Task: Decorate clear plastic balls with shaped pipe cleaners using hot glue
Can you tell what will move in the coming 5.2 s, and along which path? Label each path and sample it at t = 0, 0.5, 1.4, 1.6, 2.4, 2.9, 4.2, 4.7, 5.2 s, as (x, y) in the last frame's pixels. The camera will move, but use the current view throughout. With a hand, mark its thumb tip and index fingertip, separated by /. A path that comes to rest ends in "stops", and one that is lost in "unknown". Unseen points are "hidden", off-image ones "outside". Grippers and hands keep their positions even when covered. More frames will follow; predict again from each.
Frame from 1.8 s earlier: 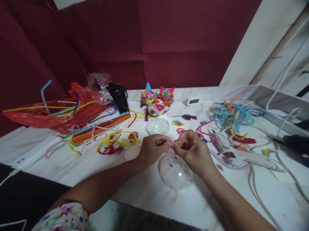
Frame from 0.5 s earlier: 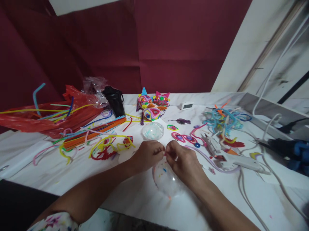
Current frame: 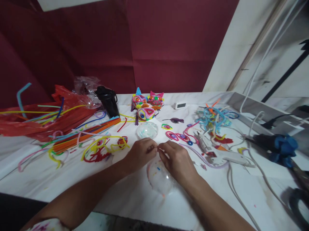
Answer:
left hand: (154, 149)/(157, 152) (156, 149)/(160, 152) (159, 146)/(160, 152) (159, 146)/(160, 152) (158, 144)/(156, 149) (158, 145)/(157, 151) (159, 145)/(156, 152) (158, 149)/(158, 149) (155, 149)/(157, 151)

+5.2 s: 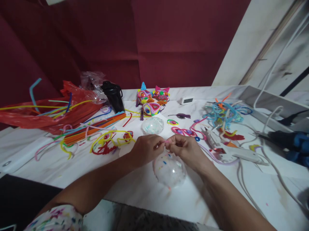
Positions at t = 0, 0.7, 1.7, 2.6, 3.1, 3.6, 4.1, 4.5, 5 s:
left hand: (161, 144)/(163, 146) (160, 146)/(162, 149) (164, 145)/(164, 146) (164, 144)/(165, 145) (166, 143)/(165, 148) (166, 142)/(165, 147) (168, 144)/(165, 150) stops

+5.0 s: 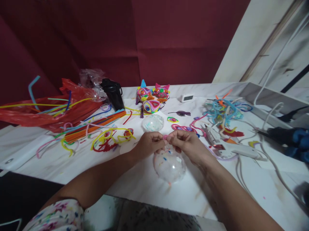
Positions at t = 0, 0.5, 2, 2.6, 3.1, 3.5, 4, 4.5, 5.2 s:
frosted plastic ball with blue-green residue: (153, 123) (153, 123) (153, 123) (153, 123) (153, 121) (152, 119) (152, 127) (153, 131) (149, 133)
small pink pipe cleaner coil: (165, 137) (172, 157) (171, 160) (170, 159) (171, 160) (171, 161) (170, 161) (171, 160) (180, 153)
left hand: (168, 142)/(165, 146) (165, 139)/(165, 138) (169, 161)/(171, 155) (167, 163)/(171, 157) (152, 129)/(152, 131) (145, 118)/(143, 120) (142, 127)/(143, 126) (143, 129)/(144, 129) (140, 129)/(142, 129)
right hand: (166, 139)/(169, 141) (174, 156)/(179, 163) (180, 156)/(180, 158) (173, 164)/(170, 154) (176, 163)/(175, 155) (174, 168)/(174, 154) (168, 179)/(167, 151) (169, 180)/(168, 152) (172, 174)/(177, 145)

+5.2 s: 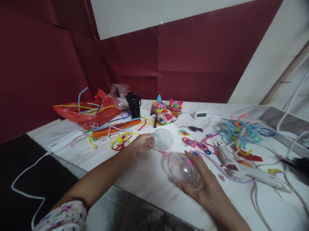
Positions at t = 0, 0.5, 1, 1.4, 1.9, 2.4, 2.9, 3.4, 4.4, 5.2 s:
clear plastic ball with colored specks: (183, 170) (187, 165) (188, 165) (185, 167) (181, 169) (179, 171) (178, 169) (178, 169) (166, 148) (175, 140)
frosted plastic ball with blue-green residue: (162, 139) (162, 148) (161, 141) (164, 134) (163, 132) (165, 132) (164, 132) (164, 132) (156, 124) (177, 162)
small pink pipe cleaner coil: (189, 161) (198, 157) (198, 158) (193, 159) (187, 161) (183, 165) (183, 165) (184, 164) hidden (177, 136)
left hand: (154, 135)/(156, 135) (154, 142)/(155, 141) (151, 137)/(152, 134) (156, 130)/(156, 128) (157, 131)/(156, 129) (162, 135)/(159, 130) (161, 134)/(158, 130) (159, 132)/(160, 130) (150, 125)/(147, 125) (171, 160)/(177, 148)
right hand: (180, 180)/(187, 153) (184, 173)/(194, 149) (184, 172)/(196, 149) (182, 175)/(191, 152) (178, 178)/(185, 152) (177, 180)/(181, 154) (176, 180)/(180, 153) (177, 179)/(182, 152) (163, 152)/(168, 137) unknown

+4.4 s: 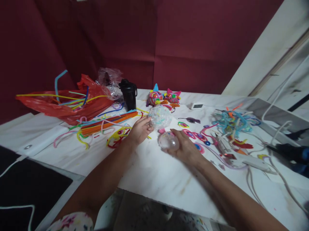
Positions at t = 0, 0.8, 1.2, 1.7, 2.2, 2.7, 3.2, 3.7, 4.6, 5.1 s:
clear plastic ball with colored specks: (168, 142) (177, 134) stops
frosted plastic ball with blue-green residue: (160, 117) (185, 158) (179, 162) stops
tangle of yellow and red pipe cleaners: (117, 137) (117, 137) (117, 137) (117, 137) (117, 137) (117, 137) (117, 137) (117, 137) (117, 137) (123, 141)
left hand: (152, 119)/(148, 119) (180, 157)/(182, 143) (174, 177)/(177, 151) (173, 177)/(174, 154) (175, 177)/(174, 154) (176, 178)/(175, 155) (161, 138)/(162, 137) (153, 138)/(159, 137) (136, 124)/(139, 126) (141, 134)/(142, 133)

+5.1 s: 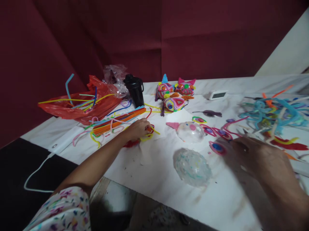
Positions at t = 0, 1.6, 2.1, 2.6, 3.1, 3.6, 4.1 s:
clear plastic ball with colored specks: (190, 132) (190, 132) (190, 132) (190, 132) (190, 132) (192, 130) (179, 107)
tangle of yellow and red pipe cleaners: (132, 139) (129, 135) (125, 133) (116, 128) (122, 131) stops
left hand: (149, 132)/(151, 130) (122, 136)/(126, 132) (119, 132)/(123, 129) (111, 127)/(114, 124) (166, 135)/(173, 133) (193, 144)/(194, 120) (186, 117)/(178, 100)

